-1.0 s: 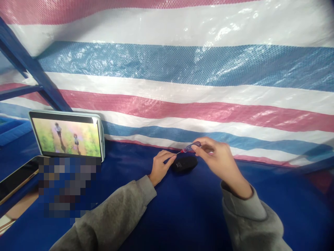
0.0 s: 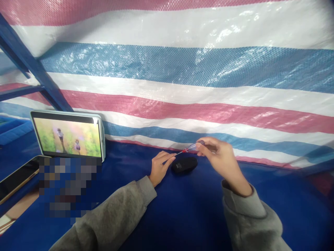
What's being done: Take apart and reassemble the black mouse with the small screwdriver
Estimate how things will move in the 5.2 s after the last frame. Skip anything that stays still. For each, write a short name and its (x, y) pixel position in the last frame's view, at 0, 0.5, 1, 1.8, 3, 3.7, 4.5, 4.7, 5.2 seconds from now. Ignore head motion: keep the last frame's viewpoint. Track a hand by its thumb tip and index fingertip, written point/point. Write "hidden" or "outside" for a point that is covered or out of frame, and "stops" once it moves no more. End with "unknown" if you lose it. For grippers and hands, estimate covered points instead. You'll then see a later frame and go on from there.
small screwdriver with red collar: (189, 149) (189, 150) (189, 151) (202, 148) (203, 155) stops
left hand: (174, 158)/(177, 156) (174, 160)/(177, 159) (175, 161)/(178, 160) (185, 171)/(188, 162) stops
right hand: (197, 144)/(197, 145) (197, 143)/(197, 146) (197, 144)/(198, 148) (206, 140)/(209, 143) (201, 147)/(201, 151) (202, 149)/(201, 153) (207, 154)/(203, 153) (204, 151)/(201, 153) (202, 150)/(203, 153)

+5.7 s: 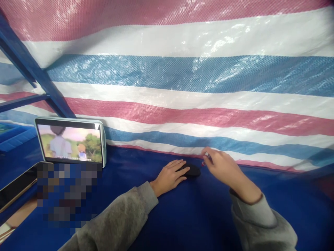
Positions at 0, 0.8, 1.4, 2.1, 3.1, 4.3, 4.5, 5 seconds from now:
right hand: (206, 156)/(203, 157) (199, 154)/(206, 160) (205, 155)/(202, 150) (206, 156)/(202, 152) (206, 156)/(200, 150) (204, 155)/(199, 151) (202, 155)/(199, 151) (206, 158)/(202, 158)

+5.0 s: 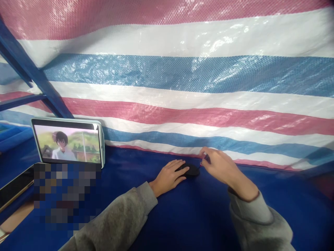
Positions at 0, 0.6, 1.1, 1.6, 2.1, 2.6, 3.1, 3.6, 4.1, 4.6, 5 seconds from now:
right hand: (205, 158)/(202, 158) (206, 158)/(201, 156) (200, 154)/(203, 159) (206, 157)/(202, 154) (201, 153)/(203, 158) (204, 154)/(201, 150) (206, 155)/(201, 151) (203, 152)/(202, 153) (202, 153)/(202, 152) (202, 152)/(202, 155) (208, 156)/(206, 155)

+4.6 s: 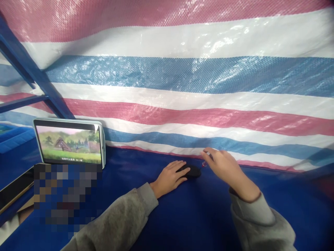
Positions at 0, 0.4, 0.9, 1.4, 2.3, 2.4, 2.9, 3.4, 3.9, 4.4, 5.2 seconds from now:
black computer mouse: (189, 172) (192, 172) (197, 177) (197, 178) (197, 177) (197, 177) (195, 177) (194, 177) (195, 178) (194, 177) (188, 173)
small screwdriver with red collar: (205, 162) (208, 163) (213, 170) (214, 173) (215, 173) (215, 172) (209, 169) (213, 172) (211, 171) (208, 169) (199, 192)
left hand: (187, 179)/(190, 170) (191, 180)/(195, 170) (195, 184)/(200, 175) (195, 185)/(200, 176) (194, 185)/(200, 176) (194, 185)/(200, 176) (192, 184)/(197, 175) (192, 185)/(197, 176) (192, 185)/(197, 176) (192, 186)/(197, 174) (182, 168)/(186, 166)
right hand: (203, 153)/(203, 155) (208, 157)/(207, 156) (215, 165)/(217, 157) (213, 167)/(218, 160) (216, 168)/(221, 161) (218, 168)/(221, 160) (216, 164)/(212, 157) (213, 161)/(212, 161) (208, 161)/(211, 160) (208, 160)/(212, 165) (200, 174)/(200, 170)

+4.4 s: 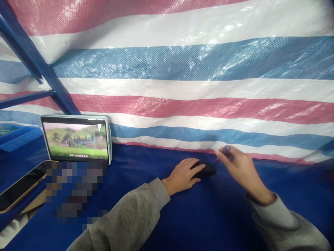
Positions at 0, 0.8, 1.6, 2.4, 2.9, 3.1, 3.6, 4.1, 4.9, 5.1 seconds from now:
black computer mouse: (203, 170) (196, 167) (194, 166) stops
small screwdriver with red collar: (220, 158) (210, 184) (205, 184) stops
left hand: (201, 179)/(206, 167) (190, 161)/(193, 160) (187, 167)/(190, 161) (186, 165)/(190, 163) (186, 165)/(189, 168) stops
right hand: (218, 151)/(222, 156) (209, 168)/(208, 164) (202, 171)/(201, 161) (196, 169)/(196, 159) stops

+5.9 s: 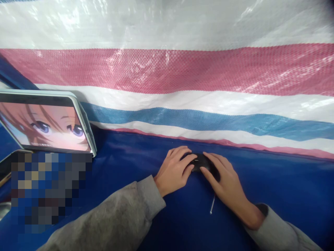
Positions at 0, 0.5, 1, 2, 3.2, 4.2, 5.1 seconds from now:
black computer mouse: (200, 163) (200, 164) (200, 165) (205, 163) (207, 166) (214, 170) (214, 171)
small screwdriver with red collar: (216, 192) (216, 192) (216, 192) (216, 192) (232, 156) (251, 163) (249, 162)
left hand: (192, 164)/(199, 157) (193, 168)/(198, 157) (196, 174)/(199, 158) (198, 161)/(200, 150) (214, 177)/(212, 158) (214, 179)/(222, 165) (213, 182)/(220, 168)
right hand: (204, 168)/(204, 154) (203, 169)/(204, 154) (203, 168)/(204, 154) (212, 163)/(211, 155) (233, 148)/(227, 138) (252, 152)/(237, 147) (250, 152)/(236, 145)

